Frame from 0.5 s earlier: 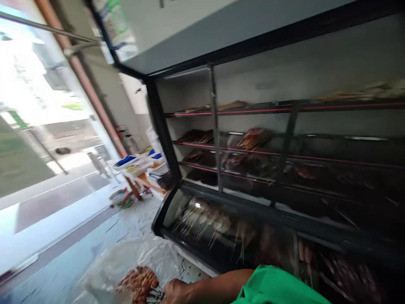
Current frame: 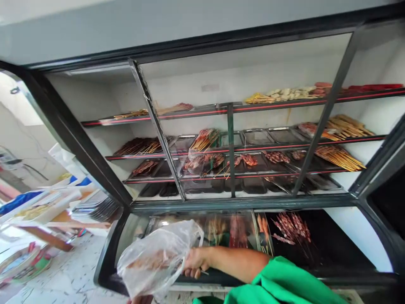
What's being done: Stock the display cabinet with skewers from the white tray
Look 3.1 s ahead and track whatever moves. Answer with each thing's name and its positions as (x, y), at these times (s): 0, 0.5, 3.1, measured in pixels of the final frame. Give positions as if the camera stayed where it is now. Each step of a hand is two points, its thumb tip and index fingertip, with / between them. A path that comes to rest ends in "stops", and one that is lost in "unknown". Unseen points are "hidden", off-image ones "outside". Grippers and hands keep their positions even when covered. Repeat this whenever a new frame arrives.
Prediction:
clear plastic bag: (158, 258) (180, 267) hidden
bunch of red meat skewers: (161, 263) (207, 268) (262, 212)
right hand: (167, 284)/(186, 275) (233, 276)/(239, 295) (282, 236)/(273, 244)

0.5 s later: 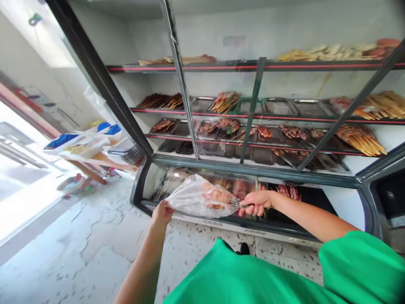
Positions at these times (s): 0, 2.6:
bunch of red meat skewers: (220, 198) (270, 171)
right hand: (238, 206)/(242, 216) (283, 189)/(273, 195)

